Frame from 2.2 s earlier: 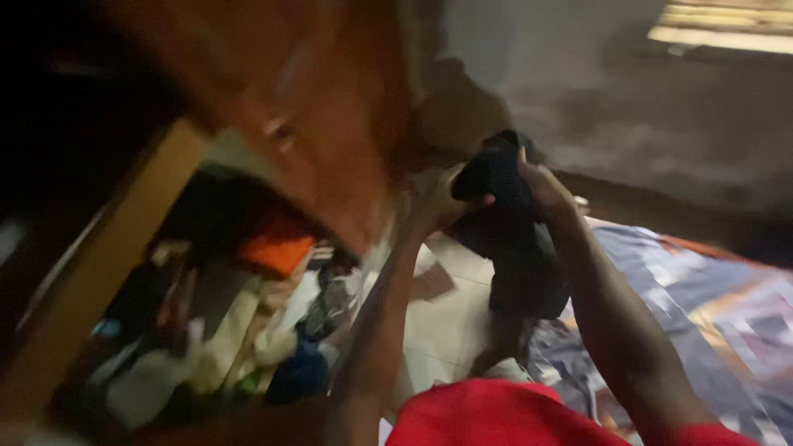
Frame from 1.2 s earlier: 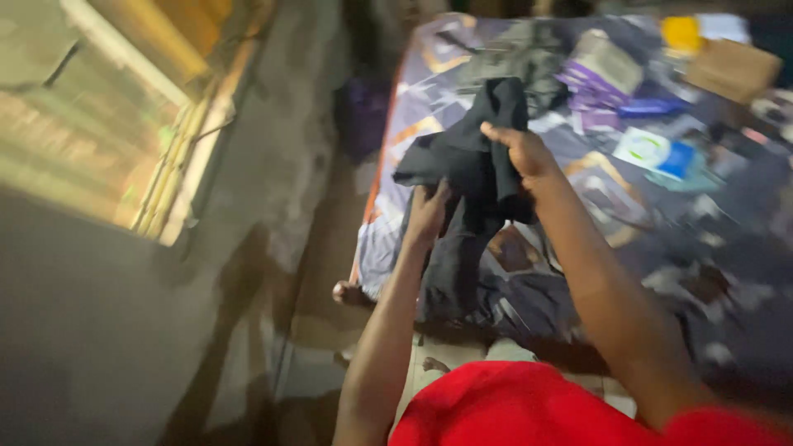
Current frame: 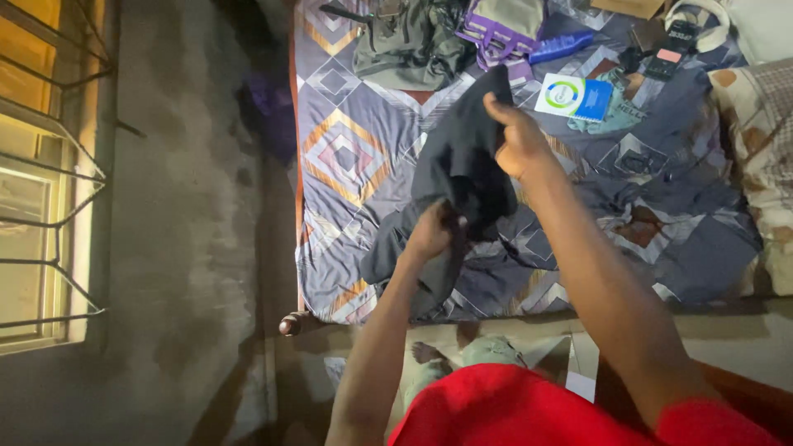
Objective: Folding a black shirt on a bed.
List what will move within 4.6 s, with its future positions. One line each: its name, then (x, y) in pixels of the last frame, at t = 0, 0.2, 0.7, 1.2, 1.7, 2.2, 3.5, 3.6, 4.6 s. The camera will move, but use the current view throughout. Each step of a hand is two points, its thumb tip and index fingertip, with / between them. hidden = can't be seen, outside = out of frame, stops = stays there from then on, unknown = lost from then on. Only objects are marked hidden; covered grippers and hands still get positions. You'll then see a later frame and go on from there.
black shirt: (449, 192) (446, 200) (432, 220) (412, 216) (411, 211) (430, 196) (434, 197) (429, 202) (423, 199)
left hand: (464, 224)/(456, 211) (455, 187)/(446, 181) (450, 164)/(440, 159) (424, 163)/(412, 169) (416, 157)/(419, 157) (420, 142)/(419, 139) (429, 143)/(421, 140) (428, 141)/(418, 139) (421, 126)/(415, 124)
right hand: (490, 97)/(473, 107) (479, 140)/(482, 134) (446, 167)/(451, 166) (415, 162)/(424, 156) (422, 153)/(424, 153) (425, 151)/(435, 143) (467, 106)/(474, 94) (439, 127)/(442, 123) (430, 136)/(435, 122)

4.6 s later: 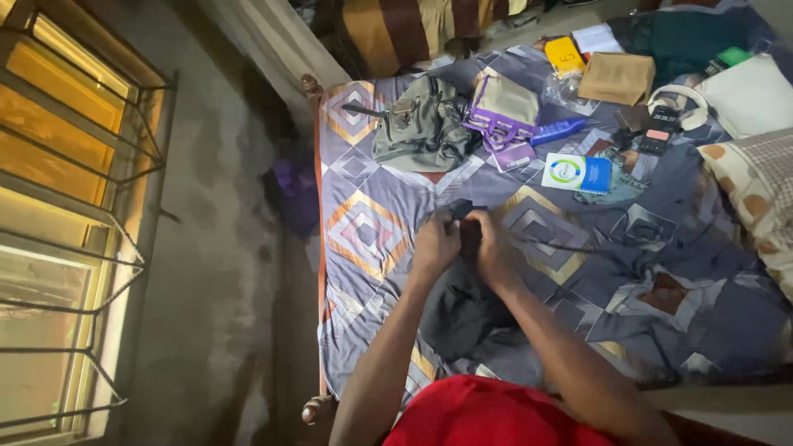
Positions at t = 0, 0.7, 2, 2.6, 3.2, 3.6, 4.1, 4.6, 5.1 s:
black shirt: (462, 287) (467, 280) (460, 284) (464, 266) (466, 279) (464, 277) (466, 286) (462, 290) (460, 289)
left hand: (456, 220)/(449, 218) (453, 218)/(447, 211) (448, 223)/(443, 218) (450, 231)/(443, 218) (448, 209)/(445, 220) (455, 235)/(449, 224) (446, 234)/(441, 226) (440, 230)/(435, 229) (433, 231)/(433, 224)
right hand: (466, 230)/(470, 218) (463, 214)/(464, 205) (461, 231)/(459, 217) (482, 206)/(480, 193) (456, 225)/(461, 219) (466, 226)/(467, 224) (454, 230)/(452, 220) (443, 231)/(448, 225) (441, 232)/(443, 224)

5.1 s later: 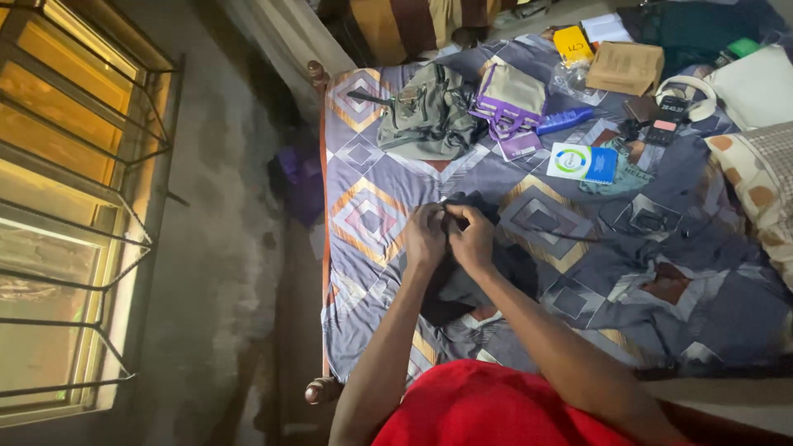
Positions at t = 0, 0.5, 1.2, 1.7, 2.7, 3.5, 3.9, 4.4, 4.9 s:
black shirt: (465, 273) (459, 268) (456, 259) (450, 244) (453, 253) (456, 271) (458, 271) (463, 256) (478, 249)
left hand: (440, 214)/(440, 208) (439, 205)/(440, 198) (440, 222)/(448, 230) (483, 267)/(474, 264) (459, 228)/(456, 233) (450, 231)/(445, 234) (448, 217)/(448, 213) (467, 223)/(447, 189) (454, 184)/(467, 187)
right hand: (447, 216)/(450, 208) (449, 203)/(447, 190) (470, 231)/(453, 219) (484, 237)/(484, 242) (463, 232)/(464, 231) (457, 232)/(461, 229) (459, 222)/(458, 216) (496, 188)/(485, 187) (492, 205)/(493, 182)

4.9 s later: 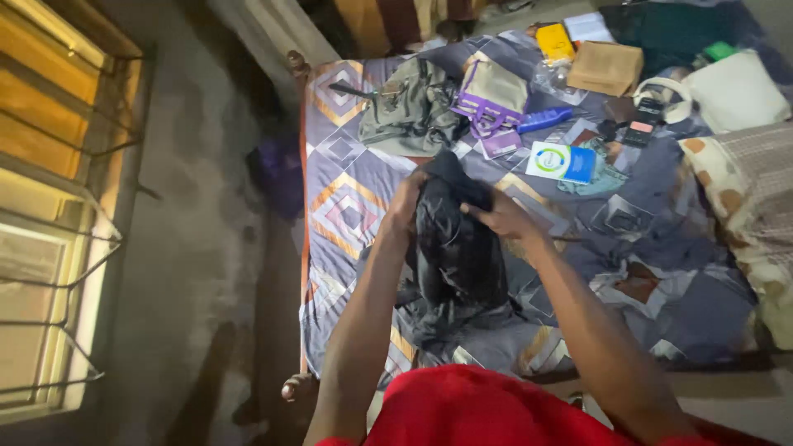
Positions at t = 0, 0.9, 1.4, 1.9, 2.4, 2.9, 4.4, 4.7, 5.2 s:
black shirt: (452, 248) (427, 256) (436, 249) (440, 257) (451, 253) (443, 262) (443, 251) (450, 258) (449, 266)
left hand: (429, 181)/(443, 184) (404, 179)/(413, 189) (395, 188)/(382, 194) (420, 192)/(410, 202) (404, 195)/(401, 203) (443, 235)/(444, 227) (409, 206)/(394, 196) (435, 214)/(431, 208) (402, 170)/(404, 174)
right hand: (465, 204)/(468, 180) (430, 217)/(433, 189) (473, 173)/(448, 177) (477, 172)/(475, 168) (486, 179)/(483, 171) (459, 189)/(446, 185) (479, 183)/(462, 183) (470, 186)/(457, 191) (454, 204)/(460, 198)

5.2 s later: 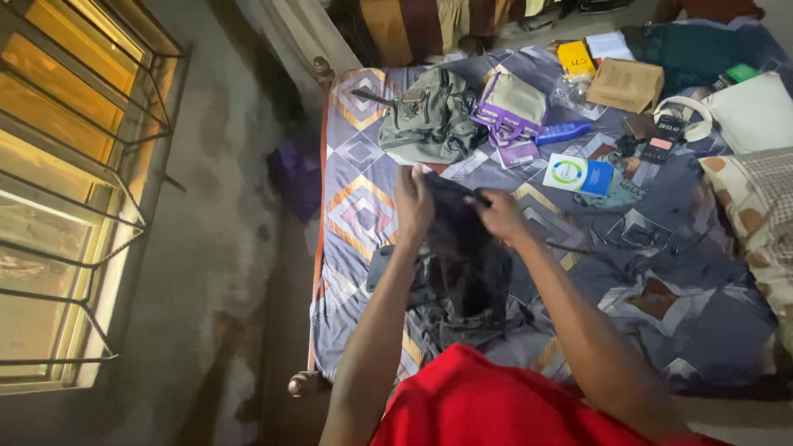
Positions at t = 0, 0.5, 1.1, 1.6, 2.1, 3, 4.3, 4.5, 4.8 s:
black shirt: (458, 263) (458, 255) (462, 264) (469, 259) (458, 260) (447, 245) (443, 254) (454, 256) (449, 267)
left hand: (417, 165)/(419, 170) (447, 209)/(444, 199) (439, 197)/(430, 186) (424, 188)/(426, 185) (470, 240)/(472, 234) (381, 213)/(380, 217) (387, 179)/(404, 179) (393, 182)/(407, 191) (394, 184)/(391, 206)
right hand: (466, 203)/(472, 198) (491, 182)/(477, 172) (500, 195)/(498, 181) (524, 199)/(524, 186) (485, 235)/(481, 223) (412, 224)/(400, 208) (436, 210)/(442, 189) (455, 211)/(450, 197) (446, 206)/(435, 211)

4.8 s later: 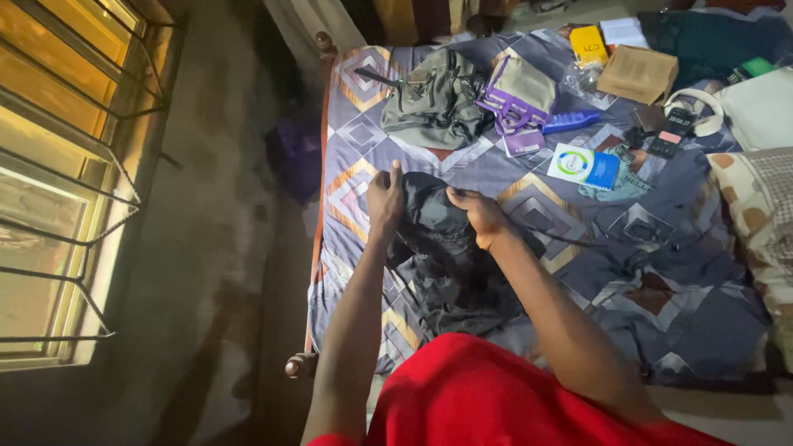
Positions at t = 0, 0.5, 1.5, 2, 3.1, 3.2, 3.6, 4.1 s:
left hand: (398, 163)/(393, 187) (378, 160)/(377, 174) (423, 183)/(432, 182) (426, 194)/(408, 201) (404, 169)/(413, 182) (399, 170)/(408, 181) (438, 202)/(431, 196) (412, 168)/(419, 184)
right hand: (452, 189)/(440, 194) (477, 159)/(473, 169) (482, 175)/(488, 167) (471, 183)/(464, 178) (453, 202)/(451, 189) (466, 177)/(459, 173) (459, 165)/(443, 175) (451, 198)/(449, 178)

